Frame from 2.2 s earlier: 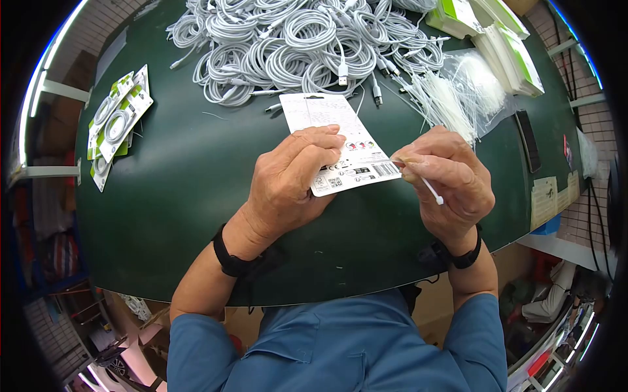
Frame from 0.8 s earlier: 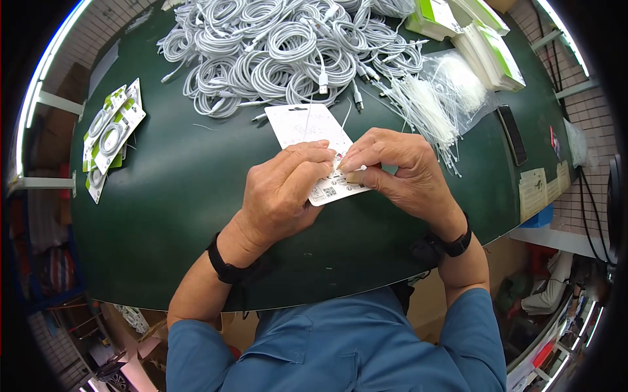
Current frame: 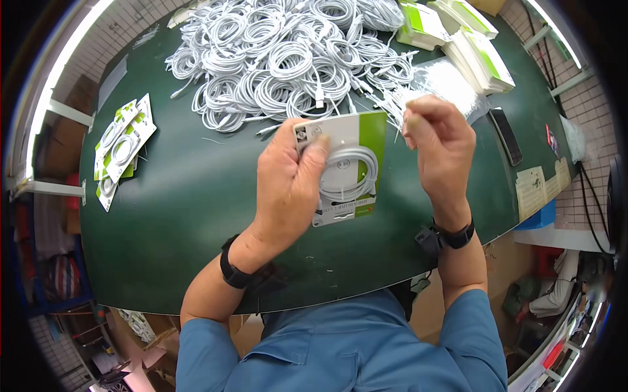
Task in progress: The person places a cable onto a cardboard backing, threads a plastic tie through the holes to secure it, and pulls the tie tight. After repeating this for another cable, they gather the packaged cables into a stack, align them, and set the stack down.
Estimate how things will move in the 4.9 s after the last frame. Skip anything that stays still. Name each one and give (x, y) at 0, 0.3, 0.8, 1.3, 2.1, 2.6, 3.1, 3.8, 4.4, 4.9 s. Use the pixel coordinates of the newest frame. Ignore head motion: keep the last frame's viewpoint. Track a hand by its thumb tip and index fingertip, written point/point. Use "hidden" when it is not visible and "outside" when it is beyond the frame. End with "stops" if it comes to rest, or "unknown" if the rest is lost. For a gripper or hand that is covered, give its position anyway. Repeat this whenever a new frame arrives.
white plastic zip tie: hidden hidden hidden (345, 167) (344, 178) (367, 185) (366, 180) (366, 146) (357, 162) (354, 162)
left hand: (325, 137)/(329, 134) (316, 132)/(324, 137) (339, 150)/(338, 136) (334, 151)/(338, 130) (332, 149)/(336, 131) (341, 161)/(343, 139) (342, 159)/(344, 136) (347, 165)/(348, 139) (343, 160)/(344, 135) (343, 160)/(344, 135)
right hand: (405, 120)/(402, 113) (349, 173)/(340, 163) (351, 158)/(359, 152) (349, 183)/(350, 177) (335, 206)/(352, 191) (345, 184)/(363, 178) (347, 180)/(368, 171) (370, 159)/(361, 142) (366, 181)/(358, 164) (363, 177)/(355, 164)

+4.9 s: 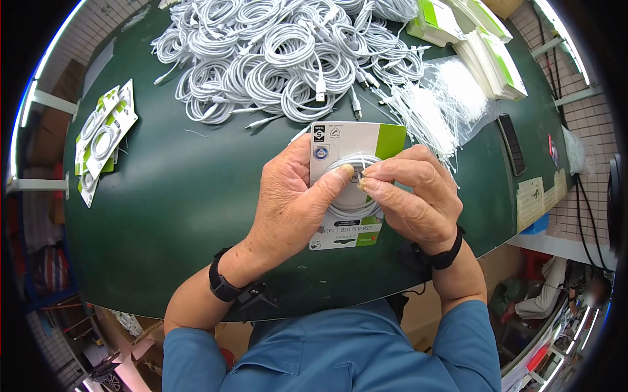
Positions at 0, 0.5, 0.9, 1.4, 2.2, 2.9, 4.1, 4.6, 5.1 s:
green and white card with coiled cable: (354, 185) (355, 187) (353, 187) (353, 191) (352, 199) (338, 202) (346, 151) (364, 138) (353, 147)
white plastic zip tie: (362, 174) (367, 177) (366, 174) (368, 180) (375, 192) (374, 143) hidden hidden hidden
left hand: (348, 171)/(351, 139) (353, 179)/(355, 144) (351, 173)/(353, 150) (357, 178)/(359, 148) (366, 190)/(366, 160) (363, 187)/(350, 164) (363, 180)/(376, 167) (368, 169)/(350, 114) (361, 136)/(357, 114)
right hand: (371, 191)/(366, 180) (369, 168)/(374, 160) (372, 166)/(375, 157) (427, 123)/(422, 107) (381, 161)/(380, 162) (379, 130)/(393, 134) (383, 133)/(373, 122) (402, 126)/(394, 105) (391, 132)/(404, 118)

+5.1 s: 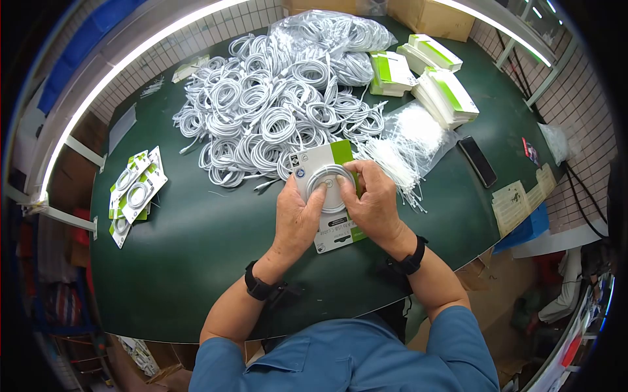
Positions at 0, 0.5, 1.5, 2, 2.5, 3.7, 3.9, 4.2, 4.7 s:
green and white card with coiled cable: (329, 195) (330, 195) (211, 192) (110, 196) (105, 207) stops
green and white card with coiled cable: (140, 192) (140, 192) (140, 192) (140, 192) (151, 193) stops
left hand: (324, 185)/(321, 171) (330, 190)/(325, 175) (179, 208)/(176, 198) (118, 209)/(108, 216) (140, 218)/(129, 214) (445, 106)/(423, 108) (445, 88)/(419, 96) (449, 88)/(426, 92) (457, 84)/(436, 92)
right hand: (344, 179)/(350, 168) (346, 176)/(350, 167) (330, 194)/(330, 193) (327, 203)/(326, 202) (327, 201)/(326, 201) (472, 92)/(465, 101) (464, 93)/(460, 101) (462, 93)/(455, 101) (469, 91)/(457, 99)

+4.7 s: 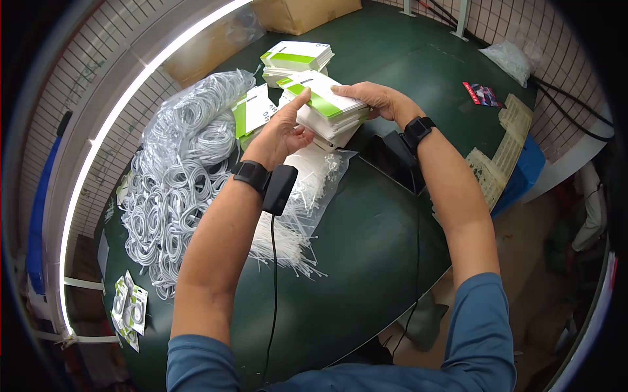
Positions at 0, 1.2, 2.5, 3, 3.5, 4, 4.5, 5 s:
thick stack of green and white cards: (323, 99) (188, 299) (203, 354) (198, 355) (199, 352) (192, 365) (176, 361) (161, 366)
left hand: (310, 90)/(304, 111) (183, 314)/(181, 256) (215, 353)/(201, 313) (215, 351)/(207, 331) (221, 344)/(208, 323) (215, 368)/(199, 342) (140, 356)/(154, 339) (181, 367)/(152, 338)
right hand: (331, 87)/(336, 100) (201, 285)/(187, 194) (232, 372)/(221, 337) (235, 369)/(221, 338) (237, 358)/(234, 322) (239, 377)/(228, 341) (232, 366)/(224, 345) (210, 373)/(200, 343)

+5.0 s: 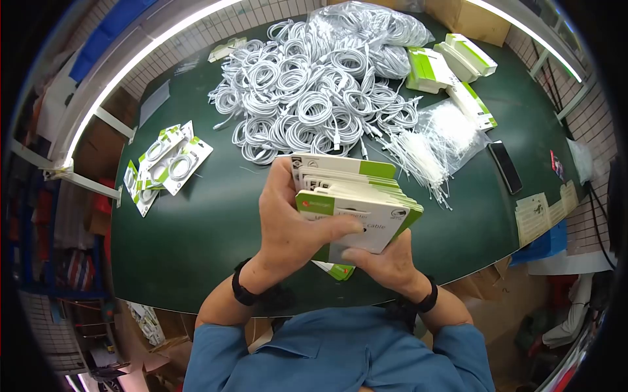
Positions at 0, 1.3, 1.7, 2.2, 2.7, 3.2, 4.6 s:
thick stack of green and white cards: (351, 208) (376, 248) (375, 255) (369, 268) (372, 271) (362, 266) (348, 266)
left hand: (362, 223)/(315, 171) (352, 216)/(362, 204) (339, 217)/(362, 210) (323, 233)/(350, 234) (340, 259)/(355, 234) (332, 252)/(325, 211) (324, 261)/(314, 236)
right hand: (343, 255)/(349, 211) (389, 260)/(384, 214) (385, 279)/(385, 224) (376, 299)/(383, 236) (375, 300)/(381, 241) (371, 283)/(375, 240) (373, 273)/(372, 231)

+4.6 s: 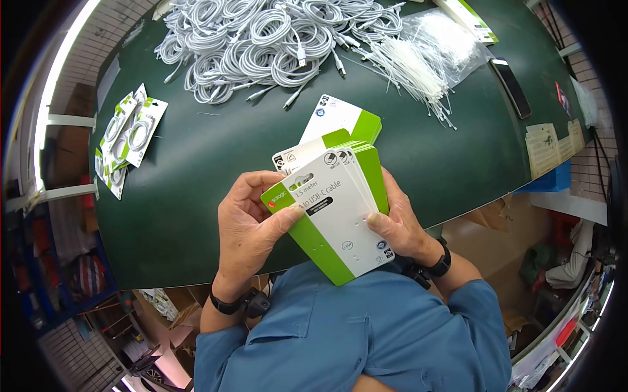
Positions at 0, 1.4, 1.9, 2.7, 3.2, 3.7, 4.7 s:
thick stack of green and white cards: (334, 211) (365, 174) (409, 96) (351, 122) (365, 61) (349, 150) (399, 141)
thin stack of green and white cards: (341, 125) (341, 125) (341, 125) (341, 125) (341, 125) (341, 125) (326, 159)
small bunch of green and white cards: (324, 218) (201, 151) (329, 143) (348, 124) hidden hidden hidden
left hand: (301, 209)/(284, 178) (194, 204)/(196, 172) (322, 204)/(311, 157) (336, 187)/(328, 159) (352, 137)/(346, 111) (280, 128)/(282, 123) (302, 162)/(289, 133)
right hand: (367, 217)/(361, 159) (391, 164)/(382, 138) (413, 131)/(398, 105) (427, 128)/(388, 94) (393, 65)/(377, 38) (370, 164)/(355, 144) (432, 178)/(407, 150)

